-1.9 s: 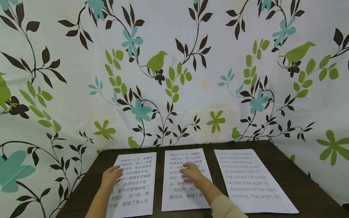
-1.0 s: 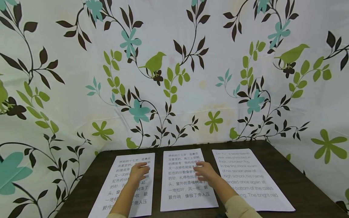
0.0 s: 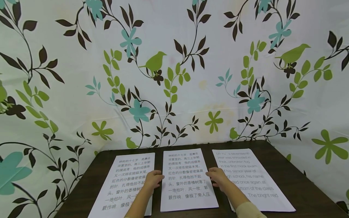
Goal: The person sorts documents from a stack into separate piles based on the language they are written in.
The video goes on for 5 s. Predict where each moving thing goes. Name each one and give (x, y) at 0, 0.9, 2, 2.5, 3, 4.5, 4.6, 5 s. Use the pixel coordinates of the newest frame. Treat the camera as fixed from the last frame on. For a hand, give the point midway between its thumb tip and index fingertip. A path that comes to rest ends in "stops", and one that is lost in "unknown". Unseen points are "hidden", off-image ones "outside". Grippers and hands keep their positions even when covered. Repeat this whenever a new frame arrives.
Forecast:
white sheet with Chinese text: (185, 177) (186, 177) (182, 176) (177, 173) (165, 168) (127, 171) (127, 171) (128, 177)
left hand: (160, 177) (160, 175) (158, 181) (151, 178) (138, 174) (95, 177) unknown
right hand: (208, 175) (209, 172) (205, 179) (199, 176) (186, 171) (148, 177) (148, 178) (148, 183)

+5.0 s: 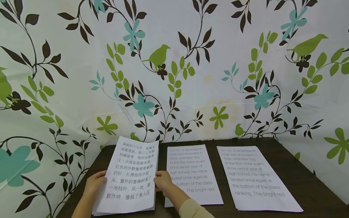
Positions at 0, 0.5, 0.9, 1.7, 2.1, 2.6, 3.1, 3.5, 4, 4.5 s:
right hand: (151, 180) (151, 185) (150, 187) (152, 186) (158, 182) (175, 171) (189, 166) (203, 165) (213, 170) (214, 174)

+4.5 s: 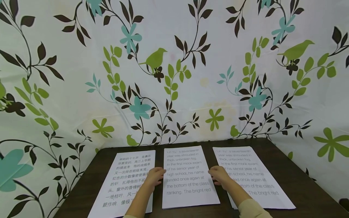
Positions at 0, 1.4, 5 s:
white sheet with English text: (187, 175) (190, 178) (249, 174)
left hand: (162, 173) (167, 181) (226, 178)
right hand: (210, 174) (212, 181) (281, 180)

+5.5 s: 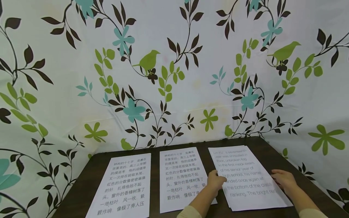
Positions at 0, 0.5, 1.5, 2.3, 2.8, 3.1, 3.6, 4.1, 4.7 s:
left hand: (223, 179) (218, 174) (188, 161) (167, 163) (158, 173) stops
right hand: (276, 177) (277, 169) (244, 152) (218, 154) (208, 164) (205, 173) stops

